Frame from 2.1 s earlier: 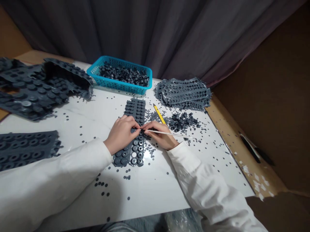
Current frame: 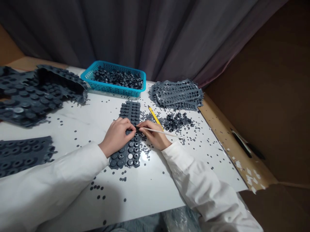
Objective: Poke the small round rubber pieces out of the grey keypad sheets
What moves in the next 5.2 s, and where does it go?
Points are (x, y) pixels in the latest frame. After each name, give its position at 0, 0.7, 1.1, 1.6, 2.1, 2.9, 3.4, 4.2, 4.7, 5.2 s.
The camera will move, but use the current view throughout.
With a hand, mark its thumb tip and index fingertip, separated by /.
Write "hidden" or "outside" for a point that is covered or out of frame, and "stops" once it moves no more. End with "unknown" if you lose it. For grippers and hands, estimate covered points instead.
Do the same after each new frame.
thin white poking stick: (163, 133) (165, 129) (165, 130) (165, 135) (163, 135) (170, 128) (171, 128) (164, 161) stops
left hand: (135, 130)/(134, 132) (135, 130)/(136, 130) (135, 131)/(136, 131) (135, 130)/(135, 131) (135, 130)/(135, 131) (134, 130)/(136, 130) (131, 129)/(135, 131) (129, 156)/(125, 152) (128, 152)/(125, 153) (129, 153)/(125, 151)
right hand: (140, 128)/(139, 129) (142, 130)/(143, 130) (141, 133)/(142, 133) (141, 134)/(141, 134) (141, 133)/(141, 134) (147, 123)/(148, 124) (147, 125)/(147, 126) (138, 158)/(135, 158) stops

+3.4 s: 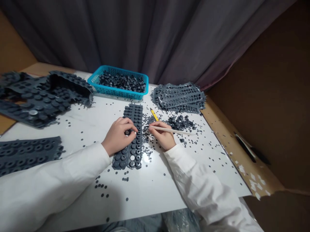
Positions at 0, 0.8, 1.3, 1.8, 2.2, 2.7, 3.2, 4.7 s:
thin white poking stick: (172, 131) (165, 163) (165, 164) (167, 164) (165, 172) (165, 161) (166, 172) (164, 155)
left hand: (134, 131)/(137, 133) (131, 157)/(128, 153) (130, 153)/(127, 154) (131, 154)/(127, 152) (131, 154)/(127, 152) (132, 155)/(127, 153) (128, 163)/(125, 156) (132, 150)/(130, 152)
right hand: (149, 128)/(149, 128) (140, 159)/(137, 159) (138, 160)/(136, 158) (138, 157)/(137, 157) (137, 158)/(135, 158) (143, 147)/(140, 148) (138, 173)/(136, 172) (138, 156)/(138, 156)

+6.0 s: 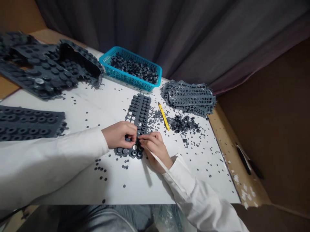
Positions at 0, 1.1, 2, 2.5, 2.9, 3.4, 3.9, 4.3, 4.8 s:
thin white poking stick: (164, 167) (170, 151) (168, 159) (163, 167) (164, 167) (168, 155) (165, 163) (161, 168) (166, 147)
left hand: (134, 141)/(133, 144) (136, 141)/(135, 142) (137, 140)/(135, 143) (137, 139)/(135, 143) (137, 140)/(134, 143) (134, 141)/(135, 138) (133, 139)/(133, 134) stops
right hand: (143, 145)/(139, 146) (142, 147)/(141, 148) (142, 147)/(139, 148) (141, 149)/(137, 149) (144, 145)/(139, 145) (145, 144)/(142, 142) (141, 144)/(139, 142) (142, 139)/(138, 136) (143, 138)/(141, 137)

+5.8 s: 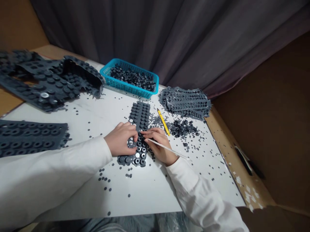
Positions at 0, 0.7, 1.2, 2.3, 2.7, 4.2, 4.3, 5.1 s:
thin white poking stick: (167, 148) (168, 146) (165, 155) (170, 145) (171, 144) (173, 154) (178, 151) (172, 146)
left hand: (135, 147)/(134, 143) (135, 147)/(134, 142) (136, 146)/(134, 143) (139, 143)/(138, 143) (139, 143)/(137, 144) (139, 142)/(137, 145) (139, 142)/(137, 144) (138, 137)/(138, 136)
right hand: (146, 140)/(143, 139) (146, 140)/(144, 139) (151, 134)/(146, 132) (146, 146)/(144, 146) (146, 145)/(145, 145) (150, 143)/(147, 145) (154, 139)/(152, 140) (148, 139)/(147, 139)

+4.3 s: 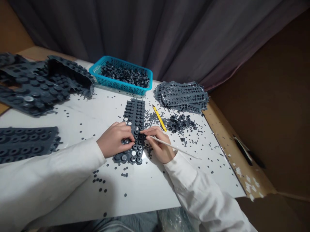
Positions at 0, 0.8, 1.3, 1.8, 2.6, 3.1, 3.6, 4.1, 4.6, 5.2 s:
thin white poking stick: (172, 147) (167, 143) (165, 135) (165, 141) (163, 147) (169, 130) (164, 136) (165, 136) (166, 140) (166, 143)
left hand: (133, 141)/(132, 143) (133, 136)/(133, 134) (135, 133)/(136, 132) (135, 132)/(135, 133) (135, 132)/(134, 134) (134, 133)/(136, 131) (136, 132)/(135, 134) stops
right hand: (148, 137)/(146, 138) (143, 137)/(141, 137) (142, 135)/(141, 135) (142, 136)/(140, 136) (142, 135)/(140, 136) (148, 123)/(147, 124) (143, 134)/(141, 133) stops

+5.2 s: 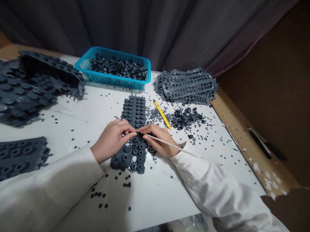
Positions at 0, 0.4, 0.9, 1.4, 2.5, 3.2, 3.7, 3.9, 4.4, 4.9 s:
thin white poking stick: (172, 146) (172, 146) (174, 139) (174, 135) (173, 138) (173, 138) (174, 139) (171, 134) (165, 144) (172, 128)
right hand: (145, 137)/(142, 137) (145, 137)/(142, 136) (148, 130)/(145, 129) (146, 137)/(145, 137) (143, 139)/(141, 138) (144, 138)/(140, 138) (146, 132)/(142, 131) (145, 130)/(142, 129) (143, 129)/(138, 127) (148, 125)/(145, 125)

